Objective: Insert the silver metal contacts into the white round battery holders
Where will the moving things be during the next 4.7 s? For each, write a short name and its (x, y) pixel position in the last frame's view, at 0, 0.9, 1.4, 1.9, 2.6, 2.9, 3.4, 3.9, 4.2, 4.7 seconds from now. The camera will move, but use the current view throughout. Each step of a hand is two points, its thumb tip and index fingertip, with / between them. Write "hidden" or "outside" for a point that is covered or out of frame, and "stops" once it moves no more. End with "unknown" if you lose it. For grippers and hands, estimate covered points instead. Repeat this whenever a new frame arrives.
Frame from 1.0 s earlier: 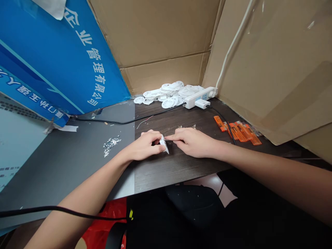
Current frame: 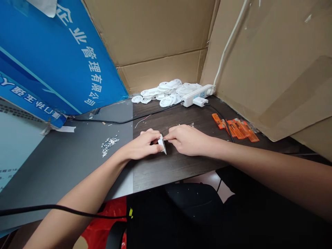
right hand: (171, 139)/(164, 146) (174, 143)/(166, 146) (175, 143)/(164, 146) (177, 143)/(167, 147) (176, 143)/(164, 145) (175, 143)/(163, 145) (175, 144)/(167, 149) (177, 148)/(167, 150) (177, 149)/(170, 151) (177, 146)/(169, 151)

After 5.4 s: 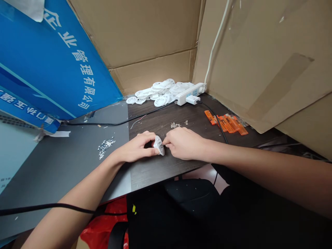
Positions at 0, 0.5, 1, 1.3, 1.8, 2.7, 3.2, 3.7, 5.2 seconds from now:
white round battery holder: (159, 145) (159, 146) (159, 146) (160, 146) (159, 146) (163, 134) (162, 135) (163, 134) (163, 138)
left hand: (161, 151)/(156, 150) (161, 151)/(157, 150) (161, 152)/(158, 150) (161, 152)/(158, 150) (162, 152)/(157, 151) (158, 139)/(158, 133) (158, 139)/(160, 135) (157, 128)/(161, 127) (166, 146)/(166, 143)
right hand: (172, 146)/(168, 152) (173, 145)/(164, 147) (173, 145)/(166, 148) (172, 145)/(164, 149) (173, 148)/(166, 150) (168, 134)/(165, 132) (166, 136)/(163, 134) (163, 124)/(161, 127) (172, 134)/(162, 137)

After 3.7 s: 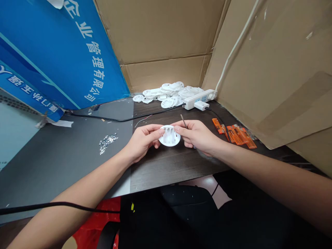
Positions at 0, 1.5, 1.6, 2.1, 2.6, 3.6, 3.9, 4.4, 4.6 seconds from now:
white round battery holder: (170, 136) (169, 141) (169, 141) (170, 143) (170, 142) (168, 137) (168, 136) (169, 139) (171, 140)
thin metal pick tool: (184, 123) hidden hidden hidden hidden (183, 127) (177, 136) (178, 141) (179, 141)
left hand: (166, 130)/(168, 129) (173, 150)/(171, 146) (173, 151)/(171, 147) (174, 154)/(170, 148) (174, 152)/(171, 148) (164, 144)/(172, 123) (163, 141)/(165, 134) (165, 142)/(166, 136) (167, 144)/(167, 138)
right hand: (171, 127)/(168, 129) (179, 138)/(167, 139) (180, 138)/(168, 140) (182, 142)/(173, 145) (184, 141)/(173, 144) (176, 134)/(177, 135) (176, 138)/(172, 133) (176, 141)/(171, 136) (176, 141)/(171, 138)

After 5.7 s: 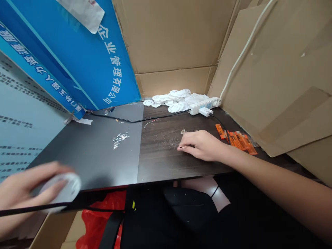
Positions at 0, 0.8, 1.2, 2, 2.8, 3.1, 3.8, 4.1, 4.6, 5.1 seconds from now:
small silver metal contact: hidden hidden hidden hidden (164, 130) (166, 127) (168, 133) stops
right hand: (178, 147)/(182, 150) (187, 139)/(186, 132) (188, 134)/(184, 135) (191, 129)/(186, 128) (163, 132)/(165, 127) (166, 127)/(168, 123) (171, 130)/(171, 134) (169, 135)/(171, 138) (162, 130)/(166, 134) (169, 134)/(166, 132)

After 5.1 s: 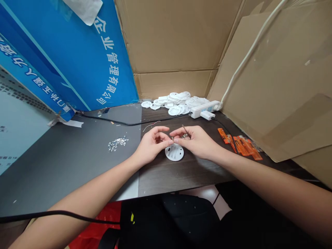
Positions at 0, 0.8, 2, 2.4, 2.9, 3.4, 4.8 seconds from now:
white round battery holder: (174, 152) (175, 153) (176, 153) (176, 153) (177, 152) (181, 142) (176, 147)
thin metal pick tool: (186, 132) (182, 139) hidden hidden hidden (201, 129) (184, 137)
small silver metal contact: (173, 139) (176, 145) (176, 145) (178, 147) hidden hidden hidden
left hand: (175, 143)/(169, 131) (181, 167)/(174, 136) (181, 167)/(174, 137) (181, 167)/(174, 138) (181, 167)/(175, 136) (166, 124)/(161, 132) (182, 162)/(183, 145)
right hand: (174, 140)/(170, 137) (180, 145)/(175, 146) (180, 145)/(179, 147) (182, 147)/(181, 149) (183, 146)/(178, 145) (183, 135)/(181, 135) (194, 140)/(183, 139)

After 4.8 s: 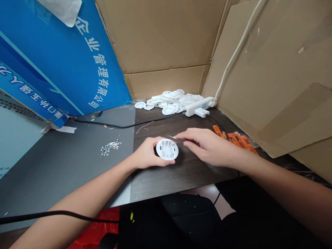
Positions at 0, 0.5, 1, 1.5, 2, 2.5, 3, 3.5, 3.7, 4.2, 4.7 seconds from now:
thin metal pick tool: (175, 138) (172, 143) (172, 145) (173, 146) (175, 145) (173, 144) (173, 144) (172, 144) (172, 144) (174, 146) (175, 147)
left hand: (174, 164)/(175, 146) (174, 167)/(168, 156) (174, 169)/(167, 158) (174, 171)/(169, 160) (175, 170)/(171, 156) (175, 167)/(171, 156) (177, 165)/(173, 156) (176, 167)/(171, 158) stops
right hand: (185, 140)/(174, 140) (188, 146)/(170, 144) (189, 149)/(172, 147) (188, 149)/(173, 148) (187, 145)/(175, 146) (187, 146)/(173, 148) (186, 148)/(175, 150) (182, 146)/(172, 150) (183, 146)/(172, 149) (182, 150)/(177, 153) (187, 149)/(178, 153)

